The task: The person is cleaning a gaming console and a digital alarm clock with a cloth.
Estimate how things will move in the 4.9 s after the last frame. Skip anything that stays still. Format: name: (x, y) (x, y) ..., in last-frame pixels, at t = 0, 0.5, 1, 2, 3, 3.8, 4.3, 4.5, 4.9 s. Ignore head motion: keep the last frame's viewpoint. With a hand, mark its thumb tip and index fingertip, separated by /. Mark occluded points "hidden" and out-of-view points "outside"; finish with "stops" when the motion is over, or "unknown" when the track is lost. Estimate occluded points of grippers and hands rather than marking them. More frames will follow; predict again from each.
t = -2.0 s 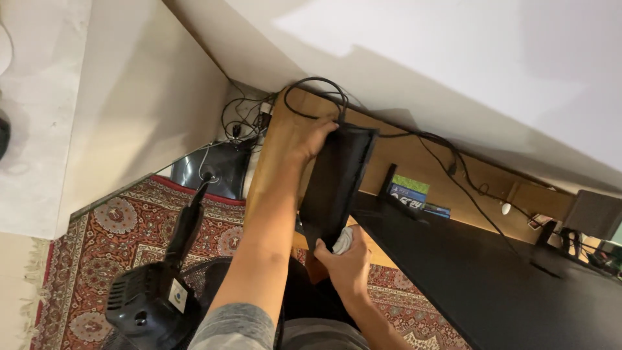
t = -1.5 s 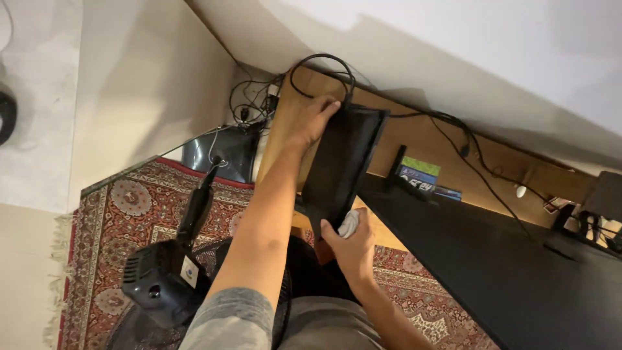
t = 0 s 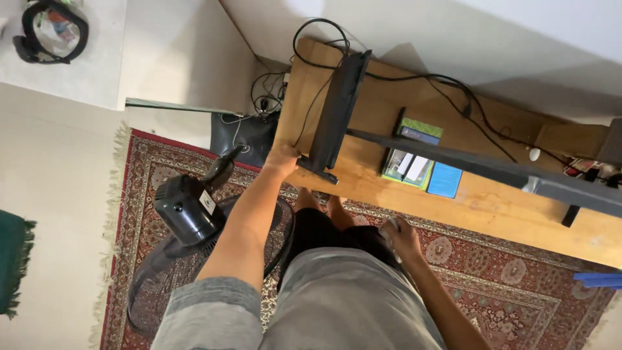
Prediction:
black digital alarm clock: (317, 171) (315, 182) (294, 176) (201, 58) (176, 47) (177, 59) (179, 47) (187, 59) (206, 59)
white cleaning cloth: (392, 227) (392, 228) (395, 233) (319, 171) (288, 41) (244, 31) (216, 64) (272, 29) (274, 16)
left hand: (297, 168)/(298, 157) (293, 172)/(295, 161) (277, 162)/(280, 149) (216, 66)/(232, 55) (205, 65)/(236, 57) (212, 67)/(245, 66) (204, 71)/(240, 69) (211, 72)/(245, 72) (226, 73)/(237, 62)
right hand: (385, 222)/(389, 230) (388, 219)/(390, 221) (388, 227)/(390, 227) (316, 140)/(316, 138) (292, 37)/(295, 14) (253, 58)/(244, 46) (226, 90)/(215, 75) (273, 45)/(268, 28) (277, 32)/(270, 14)

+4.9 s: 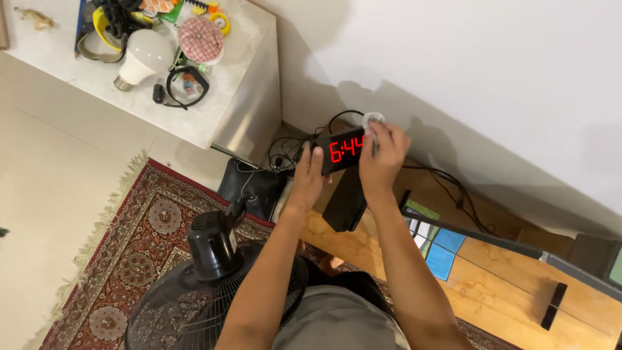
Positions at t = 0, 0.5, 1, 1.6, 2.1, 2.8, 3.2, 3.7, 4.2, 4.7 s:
black digital alarm clock: (346, 149) (339, 149) (334, 137) (334, 134) (330, 129) (331, 130) (339, 133) (334, 132) (335, 131) (321, 141)
white cleaning cloth: (372, 124) (340, 132) (374, 141) (359, 139) (349, 131) (338, 140) (327, 138) (325, 151) (336, 158) (354, 190)
left hand: (317, 149)/(318, 140) (325, 152)/(323, 142) (297, 137)/(312, 133) (296, 134)/(315, 138) (292, 135)/(315, 139) (291, 136)/(312, 136) (300, 140)/(318, 139) (295, 141)/(314, 135) (298, 138)/(318, 143) (304, 154)/(307, 150)
right hand: (369, 134)/(371, 123) (346, 153)/(336, 141) (372, 144)/(380, 134) (352, 154)/(354, 140) (347, 156)/(348, 138) (339, 153)/(336, 143) (336, 151)/(329, 142) (327, 167)/(322, 155) (335, 163)/(341, 154) (366, 188)/(358, 171)

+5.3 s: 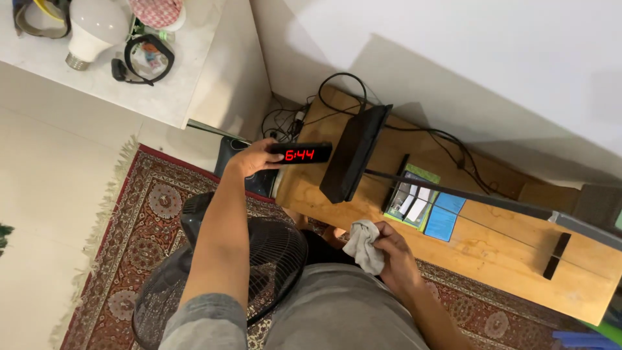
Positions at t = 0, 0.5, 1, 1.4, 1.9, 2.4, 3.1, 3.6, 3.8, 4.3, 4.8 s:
black digital alarm clock: (300, 154) (292, 185) (303, 190) (317, 191) (325, 177) stops
white cleaning cloth: (364, 245) (369, 248) (376, 239) (382, 245) (404, 259) (388, 285) outside outside outside (41, 259) (85, 243)
left hand: (283, 157)/(284, 149) (277, 178)/(284, 171) (281, 179)/(290, 176) (299, 191)/(297, 178) (283, 181)/(274, 174) outside/(358, 318) outside outside outside outside outside
right hand: (375, 243)/(370, 233) (379, 247)/(375, 236) (387, 236)/(381, 224) (394, 242)/(391, 234) (426, 247)/(406, 237) (393, 273)/(379, 265) outside outside (53, 334)/(43, 345) (56, 248)/(58, 239) (92, 252)/(105, 236)

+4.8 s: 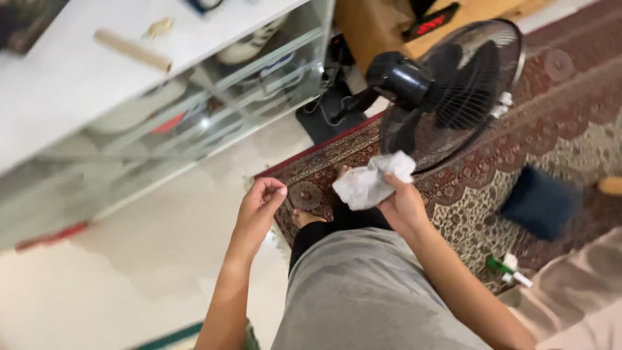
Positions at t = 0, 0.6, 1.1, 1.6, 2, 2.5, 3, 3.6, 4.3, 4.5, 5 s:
white cleaning cloth: (372, 181) (366, 159) (373, 155) (376, 99) (360, 92) (370, 120) (389, 123) (383, 108) (363, 144) (353, 157) (351, 153)
left hand: (284, 191)/(283, 190) (359, 167)/(357, 154) (353, 113)/(364, 51) (342, 131)/(356, 82) (338, 128)/(352, 80) (337, 126)/(350, 81) (333, 131)/(350, 84) (337, 131)/(352, 86) (335, 131)/(348, 84) (336, 133)/(348, 86) (343, 138)/(355, 91)
right hand: (388, 173)/(377, 165) (374, 162)/(371, 149) (381, 161)/(392, 149) (352, 115)/(380, 104) (359, 95)/(361, 89) (340, 129)/(369, 125) (352, 78)/(353, 110) (365, 89)/(366, 111) (337, 141)/(354, 144) (351, 148)/(351, 133) (354, 161)/(356, 147)

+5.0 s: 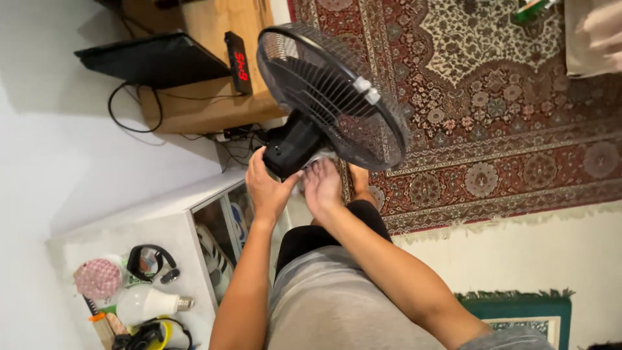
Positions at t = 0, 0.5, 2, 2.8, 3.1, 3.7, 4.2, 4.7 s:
white cleaning cloth: (320, 159) (322, 153) (270, 127) (281, 124) (308, 146) (272, 109) (243, 130) (250, 137)
left hand: (301, 173)/(263, 148) (302, 172)/(264, 147) (248, 171)/(263, 154) (265, 154)/(277, 143) (267, 155)/(277, 148) (273, 136)/(256, 138) (278, 130)/(267, 134) (280, 127)/(268, 138)
right hand: (328, 160)/(317, 151) (318, 150)/(310, 148) (262, 147)/(248, 139) (261, 119)/(270, 115) (310, 121)/(310, 127) (278, 94)/(271, 101) (246, 126)/(243, 123) (258, 132)/(256, 135)

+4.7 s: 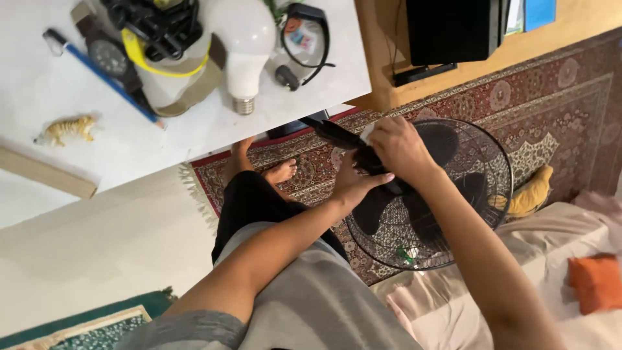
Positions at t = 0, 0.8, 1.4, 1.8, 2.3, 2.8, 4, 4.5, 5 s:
white cleaning cloth: (369, 133) (382, 151) (378, 135) (375, 127) (412, 193) (352, 209) (338, 180) (356, 198) (357, 199)
left hand: (390, 178)/(367, 151) (390, 177)/(364, 148) (388, 177)/(356, 145) (387, 171)/(352, 145) (385, 187)/(358, 151) (394, 221)/(423, 185) (388, 229)/(422, 208) stops
right hand: (378, 146)/(373, 141) (383, 181)/(372, 172) (355, 147)/(359, 148) (380, 133)/(379, 130) (391, 202)/(400, 190) (359, 215)/(359, 207) (345, 177)/(358, 174) (362, 198)/(364, 196) (364, 205)/(367, 205)

